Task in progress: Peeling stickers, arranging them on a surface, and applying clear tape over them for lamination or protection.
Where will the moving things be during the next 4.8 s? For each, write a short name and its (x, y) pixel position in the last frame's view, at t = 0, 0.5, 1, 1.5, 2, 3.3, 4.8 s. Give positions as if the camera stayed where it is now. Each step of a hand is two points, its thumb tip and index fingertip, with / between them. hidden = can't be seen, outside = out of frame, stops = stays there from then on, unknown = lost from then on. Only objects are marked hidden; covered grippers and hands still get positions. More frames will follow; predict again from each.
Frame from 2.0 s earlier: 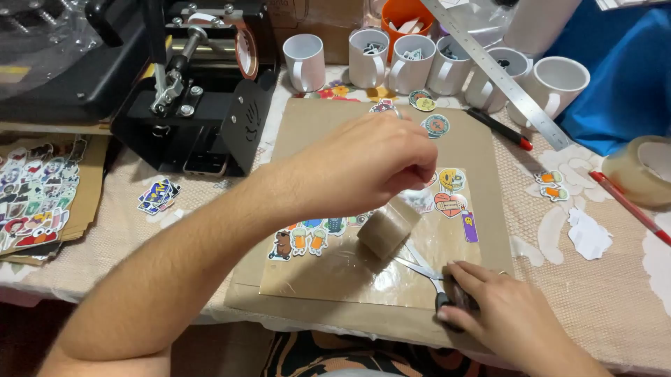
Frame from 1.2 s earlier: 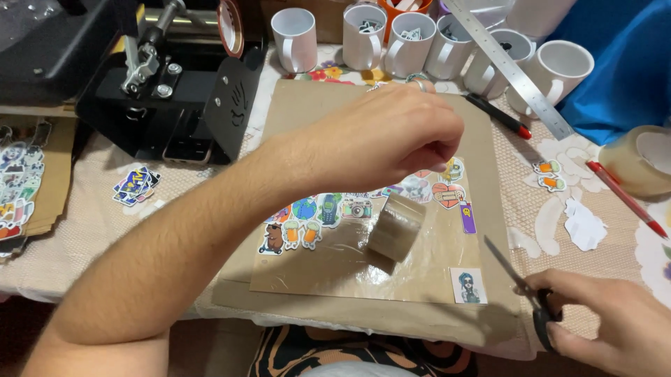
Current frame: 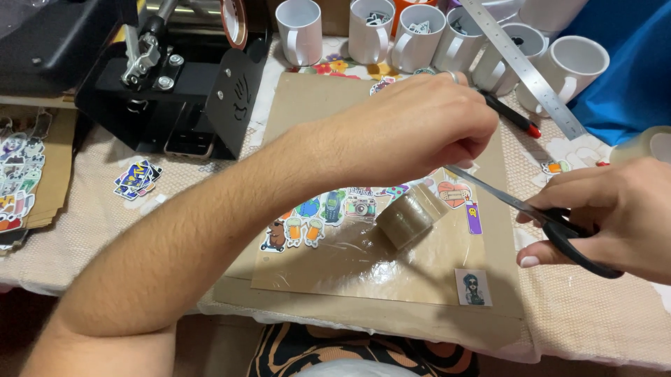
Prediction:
black-handled scissors: (533, 213) (516, 205) (510, 208) (507, 212) (496, 217) (512, 235) (512, 226)
strip of clear tape: hidden (264, 98) (212, 98) (218, 96) (207, 94) stops
left hand: (449, 149)/(447, 155) (277, 98)/(298, 7) (212, 98)/(231, 34) (220, 94)/(230, 29) (370, 186)/(393, 145) (445, 175)/(438, 180) (218, 69)/(218, 64)
right hand: (522, 263)/(524, 224) (514, 254)/(514, 218) (511, 253)/(508, 217) (508, 254)/(502, 218) (493, 258)/(497, 223) (495, 278)/(514, 257) (503, 265)/(507, 240)

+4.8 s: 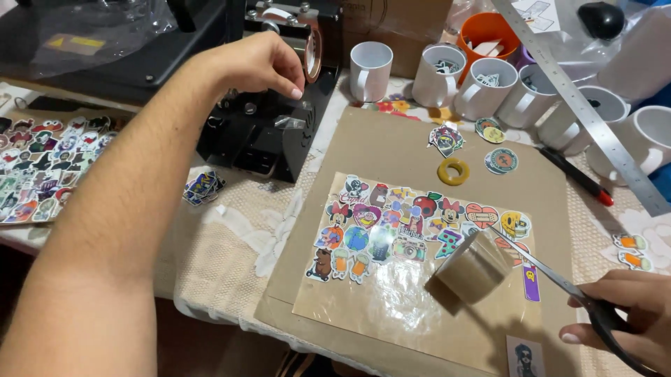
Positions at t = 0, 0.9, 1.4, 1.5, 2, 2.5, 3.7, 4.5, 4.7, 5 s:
black-handled scissors: (577, 294) (574, 289) (575, 291) (576, 292) (565, 274) (576, 278) (535, 301) (546, 309) (585, 336) (591, 301)
roll of clear packing tape: (473, 268) (475, 263) (473, 263) (474, 264) (466, 262) (469, 271) (490, 279) (472, 269) (471, 267) (470, 273)
left hand: (299, 98)/(300, 94) (297, 110)/(317, 68) (296, 101)/(314, 65) (307, 91)/(307, 79) (508, 249)/(512, 225) (501, 244)/(505, 236) (545, 231)/(539, 235) (537, 245)/(524, 240) (533, 236)/(523, 236) (532, 240)/(522, 238)
right hand: (562, 335)/(569, 308) (562, 331)/(569, 300) (560, 331)/(570, 303) (563, 333)/(572, 304) (560, 297)/(591, 295) (617, 289)/(608, 278) (491, 290)/(517, 280) (501, 313)/(526, 290) (543, 361)/(565, 330) (574, 358)/(587, 314)

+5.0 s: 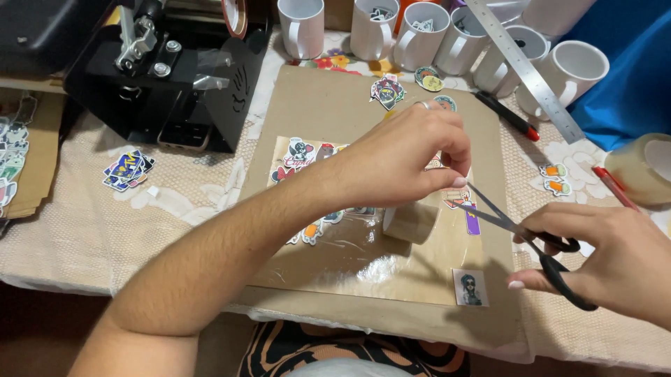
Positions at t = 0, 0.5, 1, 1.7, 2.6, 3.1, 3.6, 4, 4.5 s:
black-handled scissors: (521, 231) (514, 216) (506, 214) (511, 219) (513, 213) (514, 215) (516, 218) (513, 216) (501, 216)
strip of clear tape: hidden hidden hidden hidden (213, 154) (209, 122) (212, 122) (212, 124) (207, 119)
left hand: (465, 182)/(456, 181) (463, 184)/(453, 180) (462, 180)/(456, 182) (458, 178)/(450, 181) (228, 155)/(198, 118) (214, 125)/(175, 100) (215, 126)/(152, 60) (221, 134)/(137, 58) (423, 204)/(432, 171)
right hand: (508, 285)/(518, 244) (508, 266)/(510, 227) (501, 263)/(498, 221) (502, 264)/(502, 228) (505, 254)/(501, 218) (508, 255)/(504, 216) (505, 257)/(501, 220) (504, 256)/(502, 221) (494, 243)/(505, 212)

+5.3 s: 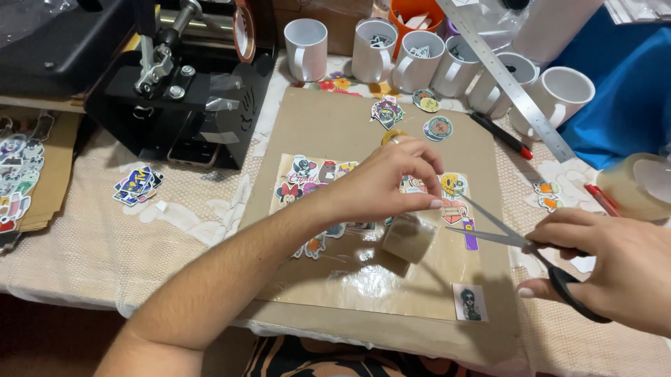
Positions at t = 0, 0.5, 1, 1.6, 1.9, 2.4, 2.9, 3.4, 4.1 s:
black-handled scissors: (527, 245) (489, 237) (491, 239) (496, 238) (493, 235) (495, 234) (497, 235) (491, 242) (504, 227)
roll of clear packing tape: (410, 238) (410, 237) (409, 238) (413, 235) (413, 234) (413, 234) (414, 233) (409, 243) (419, 250)
strip of clear tape: hidden hidden hidden (299, 194) (229, 166) (226, 154) (227, 151) (223, 155) (223, 155)
left hand: (444, 204)/(437, 204) (444, 204)/(442, 202) (444, 205)/(440, 204) (310, 189)/(302, 187) (235, 165)/(231, 165) (231, 153)/(226, 155) (231, 152)/(205, 128) (366, 240)/(365, 209) (433, 222)/(434, 216)
right hand: (519, 289)/(530, 248) (477, 280)/(491, 249) (483, 282)/(484, 247) (490, 272)/(485, 246) (488, 272)/(483, 242) (489, 272)/(484, 240) (491, 270)/(486, 239) (490, 265)/(489, 238) (541, 211)/(521, 217)

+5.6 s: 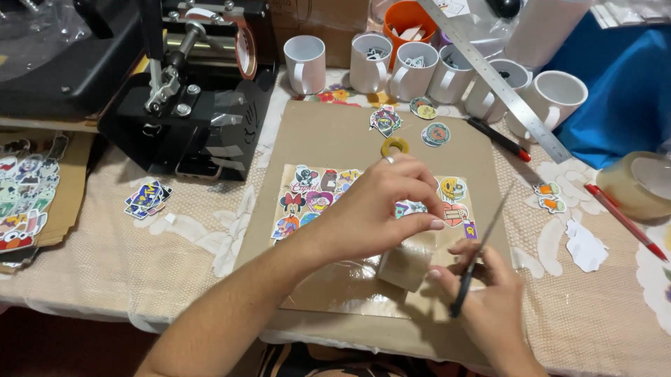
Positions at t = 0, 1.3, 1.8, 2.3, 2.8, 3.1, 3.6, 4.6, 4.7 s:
black-handled scissors: (471, 266) (504, 256) (505, 253) (499, 248) (505, 251) (502, 246) (502, 242) (493, 235) (493, 232)
roll of clear packing tape: (407, 263) (401, 260) (401, 257) (410, 254) (411, 255) (413, 253) (415, 254) (412, 241) (415, 246)
strip of clear tape: hidden hidden (416, 212) (232, 118) (129, 120) (108, 140) (105, 145) stops
left hand: (443, 223)/(441, 222) (445, 219)/(444, 217) (426, 215)/(427, 202) (239, 116)/(240, 10) (137, 125)/(106, 100) (114, 144)/(70, 126) (114, 142)/(69, 124) (416, 247)/(415, 194) (435, 236)/(436, 208)
right hand: (432, 271)/(451, 253) (493, 300)/(494, 260) (496, 290)/(500, 259) (492, 284)/(489, 255) (499, 288)/(494, 256) (499, 285)/(491, 251) (495, 284)/(490, 250) (488, 259)/(498, 229) (491, 252)/(501, 227)

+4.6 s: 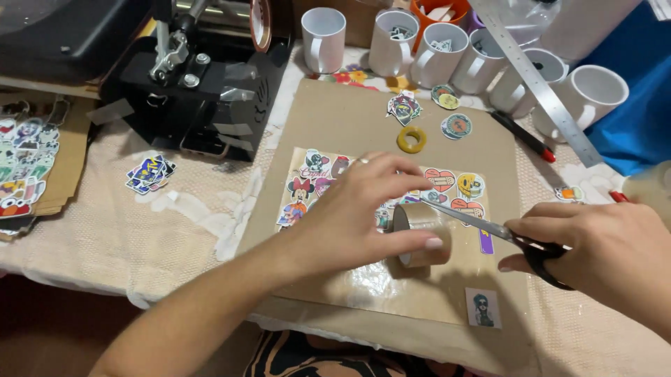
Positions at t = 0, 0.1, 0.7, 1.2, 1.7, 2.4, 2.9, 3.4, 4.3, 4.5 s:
black-handled scissors: (510, 235) (510, 232) (521, 218) (538, 258) (519, 266) (519, 263) (525, 258) (531, 254) stops
roll of clear packing tape: (423, 235) (426, 240) (425, 244) (435, 240) (450, 253) (444, 247) (440, 250) (449, 246) stops
strip of clear tape: hidden hidden hidden hidden hidden hidden (398, 197) (118, 158) (125, 135) (130, 136)
left hand: (434, 244)/(437, 187) (454, 233)/(457, 204) (447, 214)/(452, 200) (468, 226)/(461, 220) (481, 229)/(479, 228) (485, 227)/(479, 225) (404, 196)/(400, 192) (133, 159)/(93, 139) (135, 132)/(78, 113) (140, 139)/(57, 99)
right hand: (501, 259)/(515, 230) (506, 253)/(519, 228) (533, 212)/(540, 205) (525, 301)/(537, 263) (504, 311)/(523, 276) (506, 305)/(521, 271) (514, 292)/(518, 265) (517, 291)/(522, 242) (525, 293)/(526, 251) (523, 291)/(524, 249)

